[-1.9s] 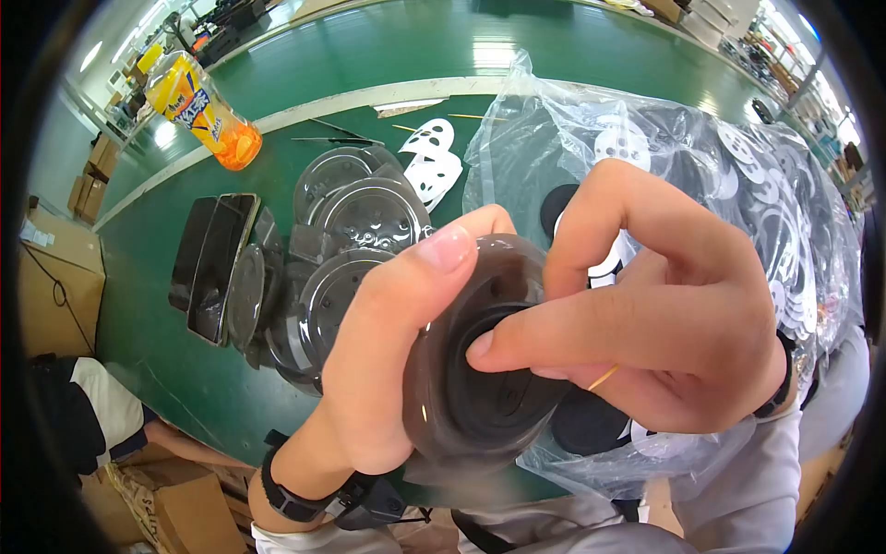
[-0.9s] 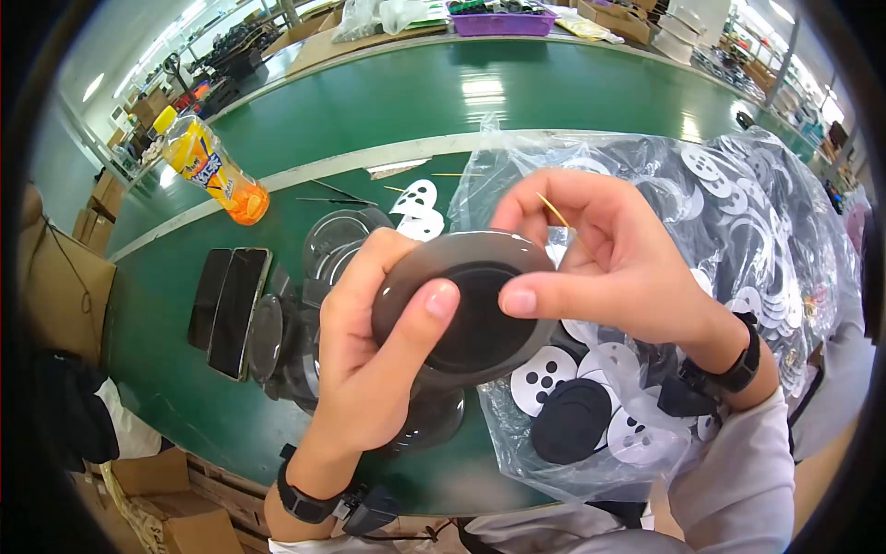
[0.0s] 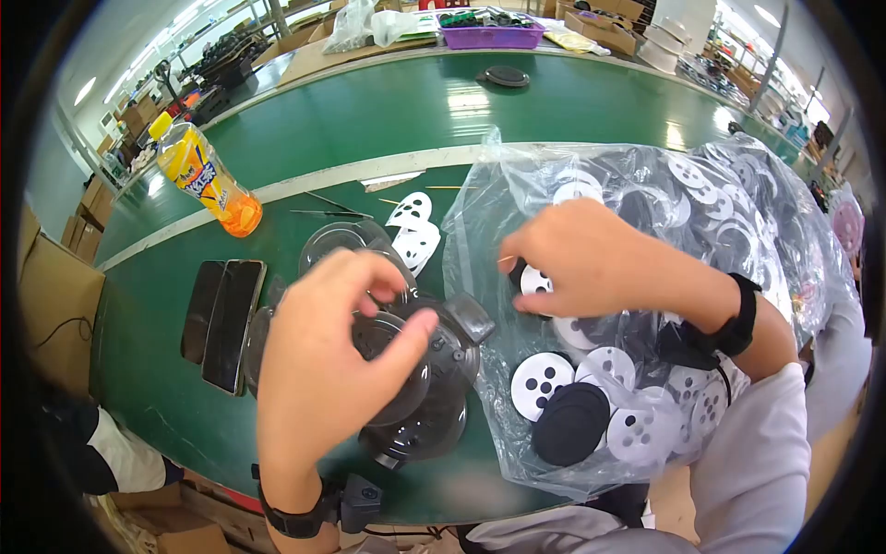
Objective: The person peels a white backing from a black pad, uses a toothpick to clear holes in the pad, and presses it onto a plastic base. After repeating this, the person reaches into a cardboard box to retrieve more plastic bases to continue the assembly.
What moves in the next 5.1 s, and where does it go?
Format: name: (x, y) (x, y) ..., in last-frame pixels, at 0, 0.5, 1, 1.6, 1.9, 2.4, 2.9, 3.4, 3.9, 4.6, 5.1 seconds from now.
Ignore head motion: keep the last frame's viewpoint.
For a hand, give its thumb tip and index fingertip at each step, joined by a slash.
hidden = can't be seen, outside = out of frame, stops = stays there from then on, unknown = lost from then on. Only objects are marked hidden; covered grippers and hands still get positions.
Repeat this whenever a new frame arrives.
round black pad: (537, 285) (527, 302) (484, 266) (500, 295) (482, 293) (490, 284) (495, 281) (506, 283) (534, 284) (316, 233) (488, 302)
white paper backing with holes: (537, 285) (525, 308) (470, 281) (482, 323) (462, 321) (463, 318) (463, 322) (472, 322) (520, 320) (418, 244) (418, 244)
wooden toothpick: (507, 259) (566, 230) (544, 295) (536, 308) (529, 309) (529, 303) (528, 305) (533, 295) (521, 325) (444, 181) (554, 204)
left hand: (408, 304)/(396, 286) (454, 321)/(451, 285) (442, 301)/(430, 277) (497, 343)/(460, 274) (471, 339)/(446, 279) (474, 327)/(458, 284) (481, 327)/(463, 285) (480, 323)/(469, 282) (509, 339)/(496, 310) (256, 227)/(267, 231) (445, 296)/(438, 281)
right hand: (532, 284)/(531, 255) (545, 295)/(554, 275) (564, 295)/(553, 283) (563, 301)/(547, 292) (560, 298)/(541, 292) (560, 291)/(545, 289) (563, 294)/(549, 294) (532, 313)/(562, 283) (563, 325)/(578, 316) (447, 209)/(460, 194) (524, 210)/(489, 243)

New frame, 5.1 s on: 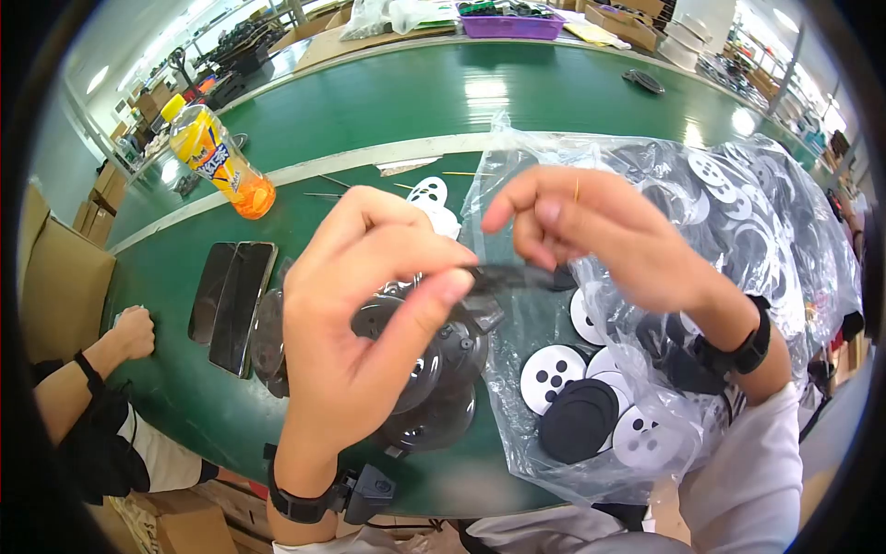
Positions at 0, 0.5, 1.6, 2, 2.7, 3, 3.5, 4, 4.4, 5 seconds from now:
smoky plastic base: (395, 349) (395, 349) (435, 279) (443, 250) (460, 274) (457, 274) (465, 274) (477, 265) (474, 264) (498, 266)
round black pad: (509, 278) (528, 331) (544, 278) (537, 258) (513, 274) (511, 270) (507, 269) (507, 258) (506, 262) (517, 269)
wooden toothpick: (576, 190) (540, 271) (607, 230) (601, 221) (605, 259) (603, 260) (607, 289) (610, 277) (612, 283) (604, 241)
left hand: (459, 280)/(453, 264) (514, 360)/(505, 291) (402, 233)/(400, 220) (428, 258)/(410, 203) (425, 286)/(444, 261) (418, 283)/(446, 253) (411, 291)/(452, 256) (430, 310)/(455, 235) (430, 300)/(443, 227) (461, 291)/(456, 223)
right hand: (544, 194)/(507, 228) (561, 376)/(493, 304) (559, 236)/(505, 248) (548, 230)/(513, 234) (535, 264)/(526, 251) (535, 259)/(533, 248) (551, 274)/(548, 248) (540, 288)/(541, 236) (537, 300)/(542, 230) (542, 267)/(551, 208)

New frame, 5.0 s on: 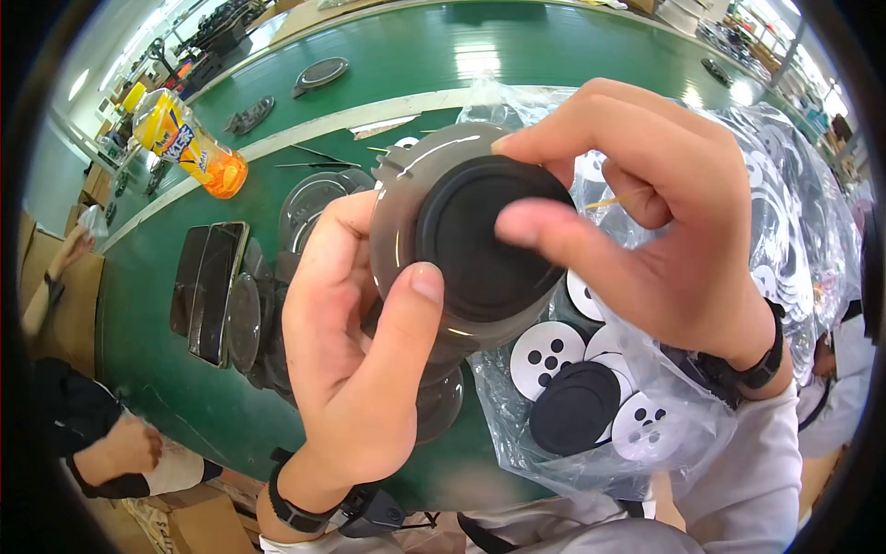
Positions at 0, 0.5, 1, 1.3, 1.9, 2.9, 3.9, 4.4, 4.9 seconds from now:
smoky plastic base: (468, 235) (451, 268) (471, 248) (510, 16) (656, 28) stops
smoky plastic base: hidden hidden hidden (381, 335) (417, 321) (499, 259) (488, 215) (502, 218) (453, 201)
round black pad: (493, 238) (467, 283) (478, 252) (512, 18) (656, 26) stops
round black pad: hidden hidden hidden (523, 228) (553, 229) (493, 236) (474, 210) (487, 219) (465, 234)
white paper backing with holes: hidden hidden hidden hidden hidden (474, 256) (445, 241) (456, 249) (444, 255)
wooden toothpick: (609, 201) (607, 189) (604, 177) (574, 192) (547, 205) hidden (551, 223) (557, 231) (542, 241)
left hand: (420, 270)/(416, 183) (455, 278)/(412, 224) (474, 317)/(405, 154) (321, 211)/(279, 159) (413, 358)/(403, 266) (449, 275)/(463, 229) (415, 276)/(398, 199) (429, 289)/(404, 203) (430, 274)/(401, 242)
right hand: (528, 235)/(537, 157) (539, 206)/(553, 148) (497, 179)/(583, 196) outside/(566, 8) (565, 228)/(558, 201) (579, 300)/(591, 295) (584, 226)/(555, 203) (589, 239)/(567, 233) (577, 252)/(569, 241)

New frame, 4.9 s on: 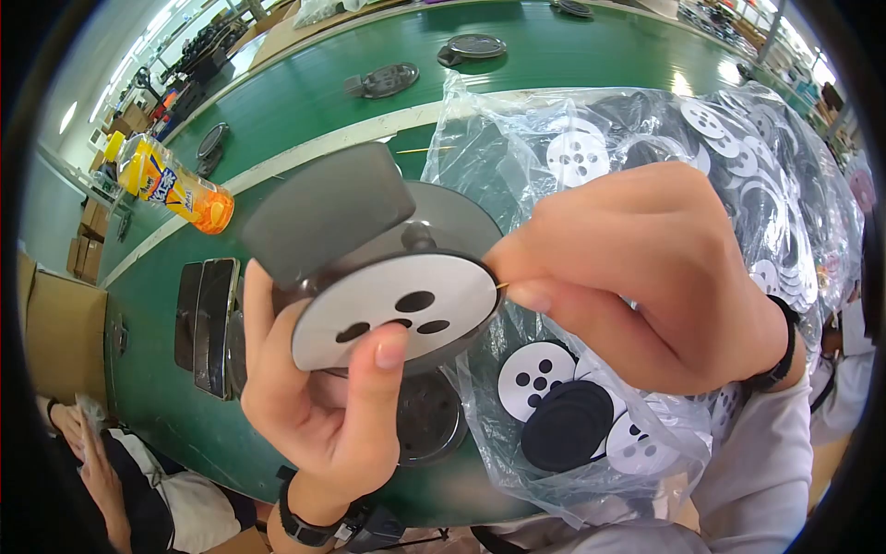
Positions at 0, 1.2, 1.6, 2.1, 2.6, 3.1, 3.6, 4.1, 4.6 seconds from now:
smoky plastic base: (401, 256) (445, 321) (467, 332) (405, 273) (266, 234) (421, 313) (334, 295) (372, 291) (382, 273)
round black pad: (396, 312) (342, 299) (403, 334) (402, 301) (271, 253) (416, 366) (388, 474) (375, 471) (520, 376)
white paper backing with holes: (396, 313) (373, 285) (430, 327) (416, 347) (420, 180) (445, 176) (468, 173) stops
wooden toothpick: (501, 285) hidden hidden hidden hidden hidden (696, 387) hidden hidden
left hand: (389, 327)/(362, 295) (380, 319)/(385, 272) (461, 351)/(445, 279) (319, 313)/(360, 271) (177, 249)/(224, 205) (412, 326)/(413, 303) (278, 328)/(357, 298) (351, 342)/(367, 347) (365, 349)/(388, 354)
right hand: (539, 296)/(530, 282) (536, 349)/(516, 324) (526, 309)/(487, 251) (544, 378)/(581, 362) (505, 193)/(488, 176) (500, 283)/(466, 236) (570, 367)/(582, 424) (564, 392)/(531, 381) (531, 391)/(538, 291)

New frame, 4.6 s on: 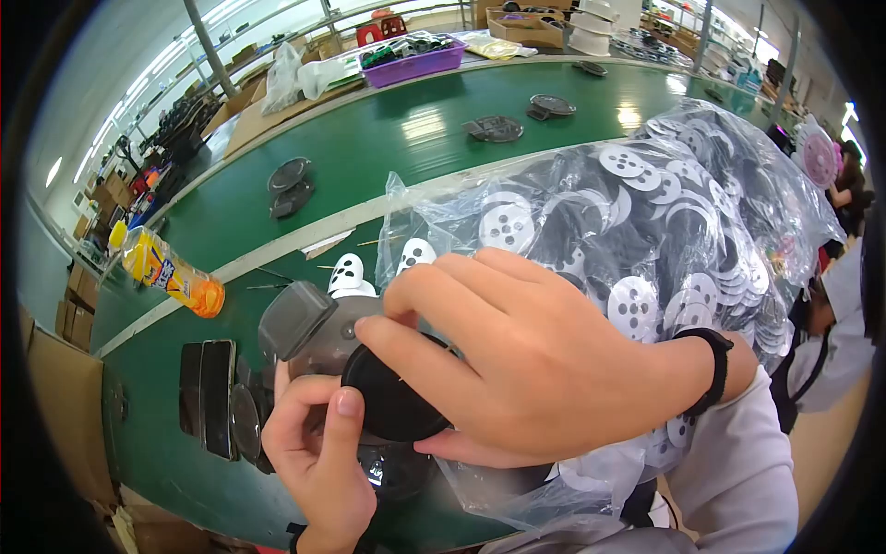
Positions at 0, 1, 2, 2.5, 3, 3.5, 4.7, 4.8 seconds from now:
smoky plastic base: (339, 346) (320, 376) (323, 419) (331, 416) (331, 411) (330, 409) (383, 396) (383, 375)
round black pad: (399, 391) (414, 386) (386, 391) (385, 389) (379, 390) (375, 405) (393, 404) (393, 383)
wooden toothpick: hidden (406, 324) (420, 327) (428, 329) (461, 338) (450, 336) hidden hidden
left hand: (336, 394)/(352, 398) (323, 381)/(249, 274) (259, 450)/(323, 287) (255, 431)/(336, 288) (265, 435)/(331, 285) (265, 430)/(324, 280) (388, 437)/(361, 293) (409, 425)/(367, 308)
right hand: (449, 416)/(427, 349) (485, 352)/(374, 342) (404, 374)/(388, 363) (406, 377)/(394, 365) (426, 383)/(392, 345) (423, 449)/(371, 349) (407, 375)/(425, 349) (408, 361)/(431, 340)

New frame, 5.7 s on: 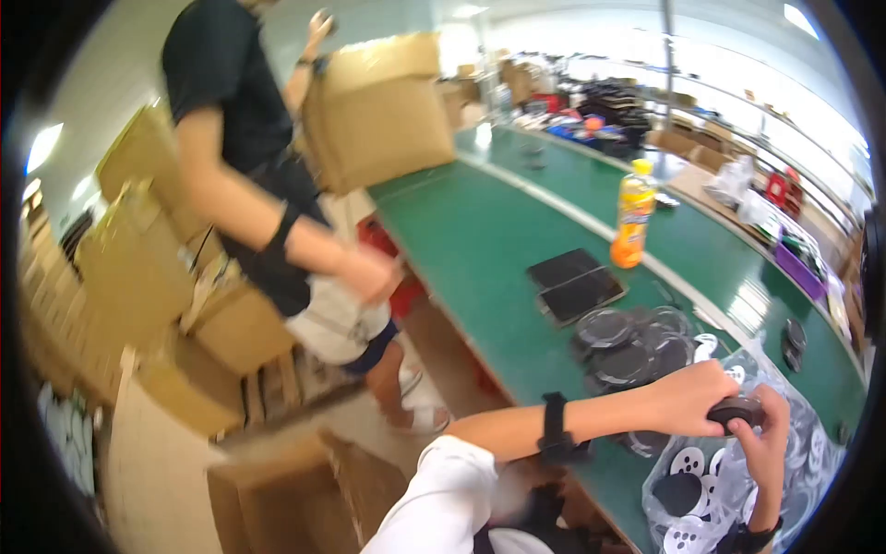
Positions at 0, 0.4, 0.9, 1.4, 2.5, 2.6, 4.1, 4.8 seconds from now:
smoky plastic base: (735, 413) (684, 474) (737, 405) (715, 437) (723, 432) (720, 442) (729, 460) (745, 416)
round black pad: (737, 417) (738, 411) (740, 405) (715, 439) (725, 433) (721, 443) (732, 461) (744, 417)
open cardboard box: (298, 501) (298, 501) (298, 501) (298, 501) (302, 534) (300, 530) (366, 486) (456, 399)
left hand: (717, 433)/(715, 411) (656, 499)/(659, 469) (675, 490)/(671, 461) (662, 516)/(660, 488) outside outside (419, 510)/(414, 498) (717, 378)/(717, 384)
right hand: (729, 430)/(747, 404) (700, 472)/(710, 444) (759, 356)/(756, 335) (749, 380)/(748, 351) (729, 450)/(740, 396) (724, 461)/(736, 404) (730, 478)/(751, 421) (765, 416)/(755, 408)

